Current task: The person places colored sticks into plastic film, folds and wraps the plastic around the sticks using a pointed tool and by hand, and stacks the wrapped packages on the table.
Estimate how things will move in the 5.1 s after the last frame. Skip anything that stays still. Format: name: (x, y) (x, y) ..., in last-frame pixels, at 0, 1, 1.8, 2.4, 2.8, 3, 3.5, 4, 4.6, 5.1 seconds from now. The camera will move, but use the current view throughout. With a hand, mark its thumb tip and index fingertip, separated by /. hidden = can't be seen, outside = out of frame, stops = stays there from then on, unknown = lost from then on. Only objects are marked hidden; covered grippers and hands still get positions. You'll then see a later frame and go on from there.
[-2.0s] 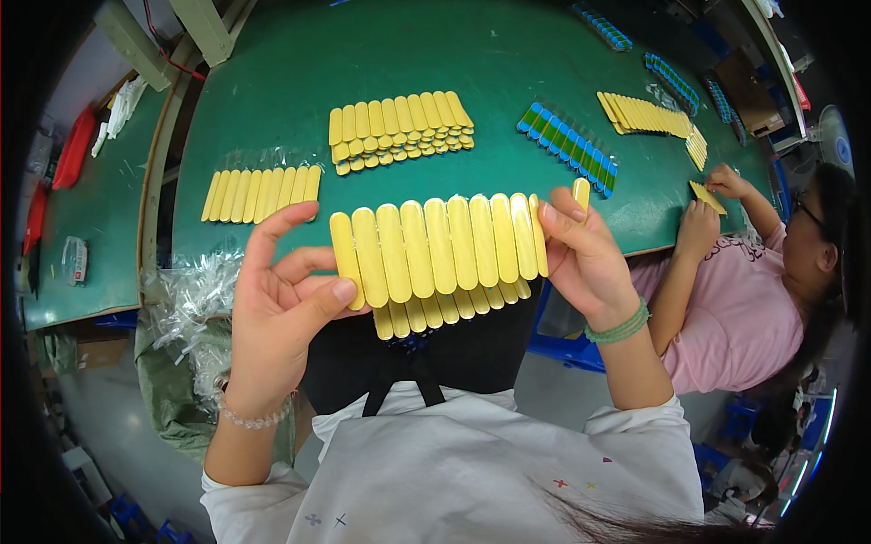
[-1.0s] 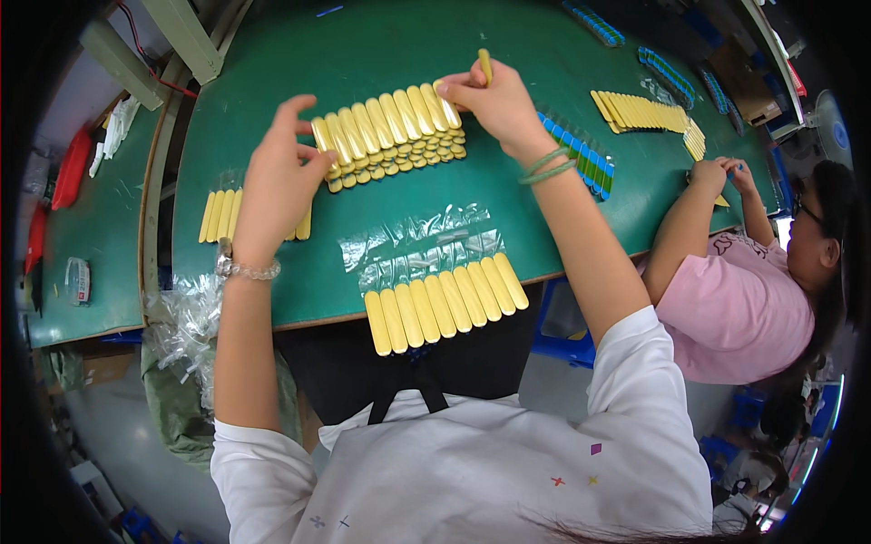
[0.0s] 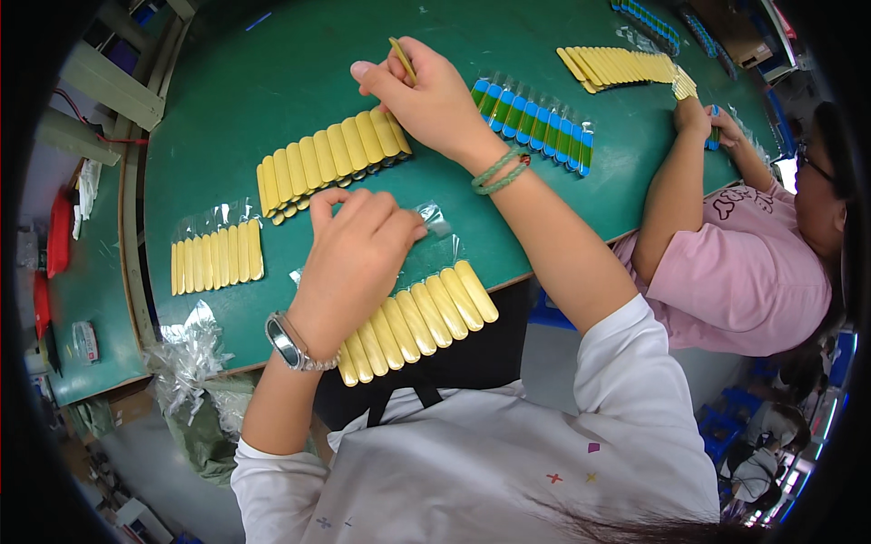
strip of yellow sticks with blue-green backs: (418, 321) (418, 321) (418, 321) (418, 321) (418, 321) (410, 334) (410, 278) hidden hidden (431, 255)
single blue and yellow stick tool: (403, 60) hidden (390, 106) (483, 229) (488, 219) (492, 212) (498, 199) hidden hidden (454, 177)
clear plastic film strip: (427, 219) (197, 334) hidden hidden hidden hidden hidden hidden hidden hidden
clear plastic film strip: (433, 254) (433, 254) (433, 254) (433, 254) (403, 274) (384, 288) (404, 238) hidden hidden hidden
left hand: (418, 247)/(414, 229) (231, 357)/(210, 335) (133, 365)/(128, 348) (223, 358)/(190, 332) (268, 303)/(255, 282) (286, 312)/(281, 290) (347, 318)/(343, 275) (277, 143)/(241, 84) (365, 230)/(354, 193) (404, 295)/(403, 248)
right hand: (355, 70)/(393, 86) (355, 87)/(362, 108) (389, 113)/(387, 120) (453, 262)/(461, 252) (329, 322)/(335, 315) (428, 287)/(441, 279) (501, 203)/(493, 233) (406, 213)/(401, 174) (407, 222)/(398, 191) (460, 192)/(450, 211)

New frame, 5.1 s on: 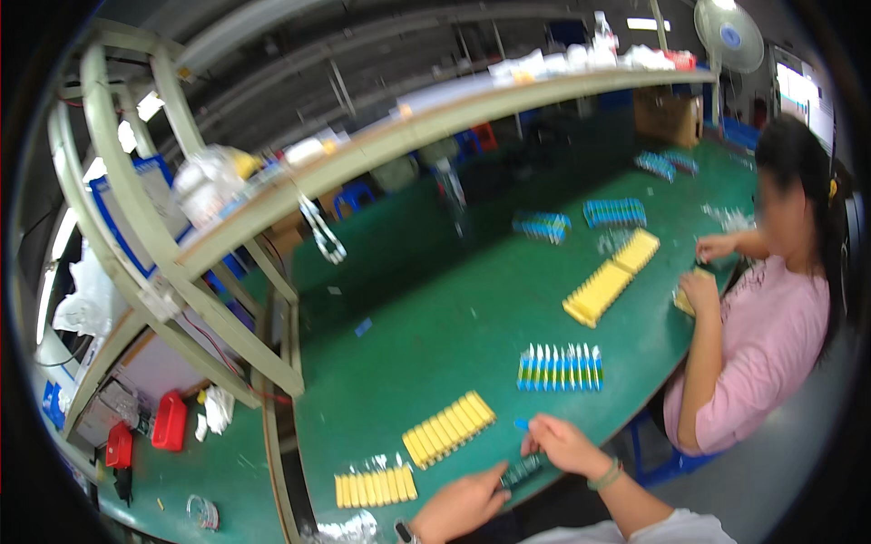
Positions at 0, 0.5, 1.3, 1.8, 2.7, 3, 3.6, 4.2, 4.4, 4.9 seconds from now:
strip of yellow sticks with blue-green backs: (520, 471) (530, 467) (502, 487) (492, 490) (493, 491) (498, 487) (491, 496) (486, 488) stops
single blue and yellow stick tool: (524, 426) (537, 450) (532, 441) (533, 441) (510, 436) (511, 442) (501, 456) (466, 471) (463, 474) (468, 455)
left hand: (508, 494)/(503, 471) (518, 480)/(514, 454) (529, 469)/(531, 430) (522, 473)/(516, 437) (513, 483)/(516, 447) (501, 497)/(505, 463) (496, 501)/(488, 482) (463, 503)/(449, 487) (465, 500)/(453, 486) (467, 498)/(470, 489)
right hand: (529, 433)/(527, 444) (532, 470)/(547, 464) (526, 459)/(530, 447) (522, 473)/(532, 456) (513, 460)/(517, 450) (514, 469)/(522, 459) (505, 477)/(513, 469) (482, 492)/(488, 480) (478, 492)/(482, 484) (477, 481)/(493, 463)

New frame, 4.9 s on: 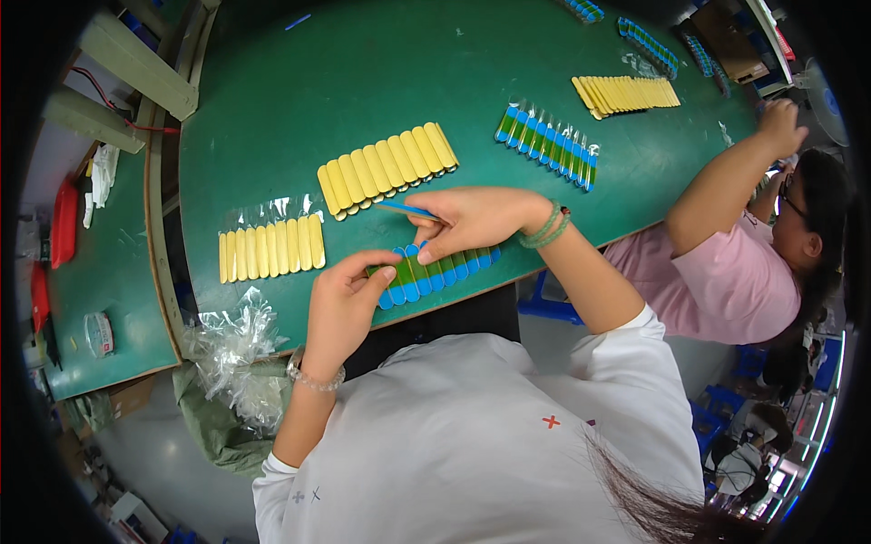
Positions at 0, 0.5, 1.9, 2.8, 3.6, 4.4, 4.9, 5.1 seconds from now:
strip of yellow sticks with blue-green backs: (435, 272) (431, 270) (432, 272) (432, 272) (438, 247) (438, 257) (446, 260) (439, 270)
single blue and yellow stick tool: (407, 209) (377, 213) (390, 188) (425, 212) (454, 292) (481, 319) (482, 180) (460, 194)
left hand: (388, 274)/(392, 261) (350, 275)/(346, 258) (374, 292)/(358, 257) (426, 256)/(421, 211) (414, 297)/(414, 271) (426, 306)/(424, 262) (435, 296)/(427, 250) (455, 251)/(434, 230)
right hand: (413, 254)/(437, 230) (397, 271)/(411, 237) (402, 260)/(414, 229) (433, 253)/(457, 232) (464, 273)/(470, 262) (480, 294)/(475, 278) (462, 232)/(480, 203) (455, 249)/(479, 221)

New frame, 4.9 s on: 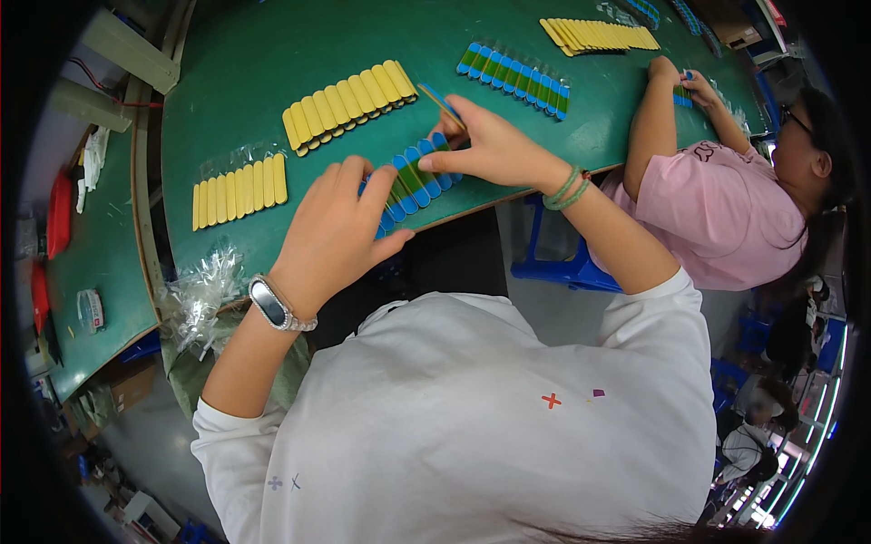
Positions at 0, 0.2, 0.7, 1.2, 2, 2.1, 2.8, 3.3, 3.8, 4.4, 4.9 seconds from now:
strip of yellow sticks with blue-green backs: (408, 188) (402, 200) (402, 197) (401, 198) (406, 187) (409, 183) (414, 202) (401, 206) (401, 189) (417, 162) (409, 162)
single blue and yellow stick tool: (442, 107) (419, 122) (411, 120) (413, 123) (400, 124) (381, 129) (327, 183) (451, 86) (431, 110) (435, 120) (452, 113)
left hand: (398, 226)/(385, 175) (415, 176)/(396, 160) (420, 164)/(397, 173) (412, 178)/(408, 166) (380, 228)/(387, 186) (382, 210)/(389, 181) (409, 253)/(414, 247) (387, 266)/(403, 259) (408, 262)/(370, 222) (419, 203)/(418, 186) (414, 202)/(412, 191)
right hand: (424, 159)/(444, 133) (417, 176)/(443, 150) (408, 170)/(428, 155) (407, 168)/(439, 151) (400, 161)/(415, 145) (390, 162)/(408, 147) (368, 210)/(364, 190) (402, 136)/(422, 123) (421, 161)/(439, 136) (437, 164)/(455, 149) (435, 158)/(459, 154)

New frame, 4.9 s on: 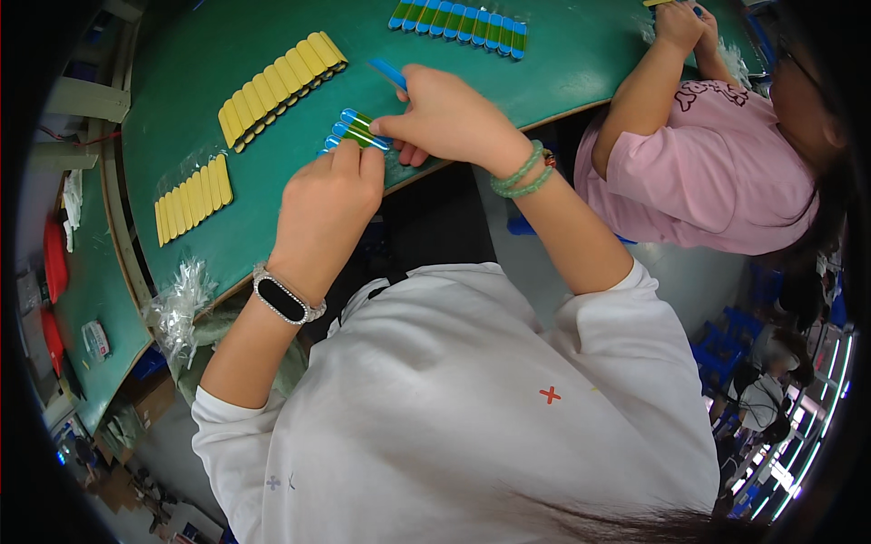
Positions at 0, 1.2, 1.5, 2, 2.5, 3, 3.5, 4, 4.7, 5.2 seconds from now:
strip of yellow sticks with blue-green backs: (350, 135) (336, 167) (339, 173) (364, 207) (377, 227) (385, 286) (374, 258) (359, 222) (347, 186) (300, 135)
single blue and yellow stick tool: (389, 73) (352, 72) (359, 93) (462, 150) (484, 179) (536, 264) (580, 242) (581, 212) (525, 138) (443, 64)
left hand: (363, 177)/(357, 165) (365, 185)/(371, 166) (381, 204)/(383, 187) (390, 292)/(379, 271) (337, 273)/(348, 274) (310, 299)/(308, 288) (250, 275)/(236, 282) (237, 247)/(221, 253) (242, 204)/(230, 198) (239, 187)/(238, 172)
right hand: (377, 125)/(405, 117) (362, 132)/(389, 104) (375, 145)/(395, 118) (425, 191)/(450, 180) (442, 200)/(466, 196) (474, 225)/(520, 233) (478, 176)/(544, 206) (476, 141)/(541, 173) (442, 127)/(494, 133) (391, 112)/(434, 94)

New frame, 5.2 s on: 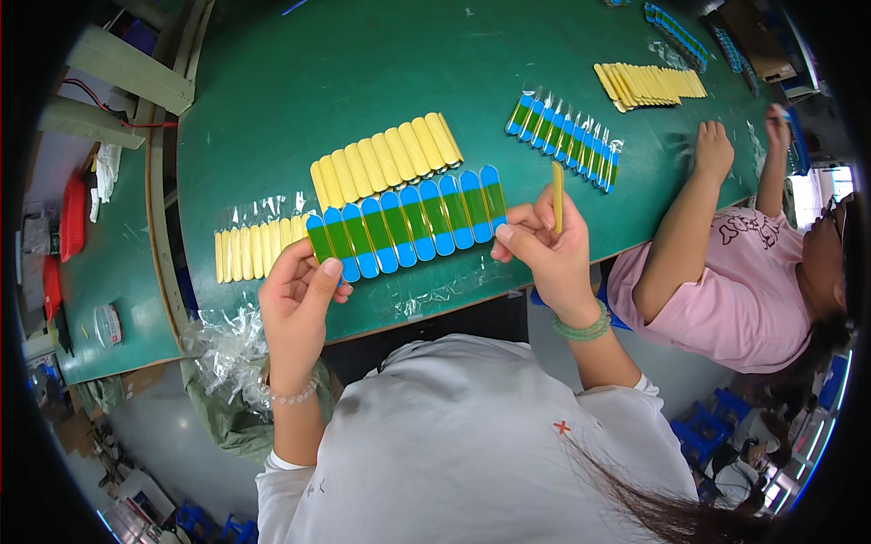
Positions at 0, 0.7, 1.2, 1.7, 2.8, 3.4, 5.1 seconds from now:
strip of yellow sticks with blue-green backs: (407, 226) (382, 163) (388, 160) stops
strip of yellow sticks with blue-green backs: (259, 249) (259, 249) (259, 249) (259, 249) (259, 249) (239, 248) (431, 288)
single blue and yellow stick tool: (557, 197) (459, 73) (555, 150) (553, 234) (293, 304) (256, 264) (589, 235)
clear plastic film strip: (442, 288) (442, 288) (500, 262) (470, 258) (218, 327) hidden hidden
left hand: (335, 262)/(329, 240) (303, 187)/(317, 171) (495, 305)/(501, 270) (475, 271)/(459, 267) (237, 354)/(224, 333) (276, 342)/(251, 308) (374, 298)/(360, 233)
right hand: (501, 231)/(541, 222) (438, 117)/(455, 102) (535, 156)/(527, 170) (528, 256)/(529, 242) (316, 315)/(308, 283) (290, 259)/(286, 237) (515, 312)/(556, 268)

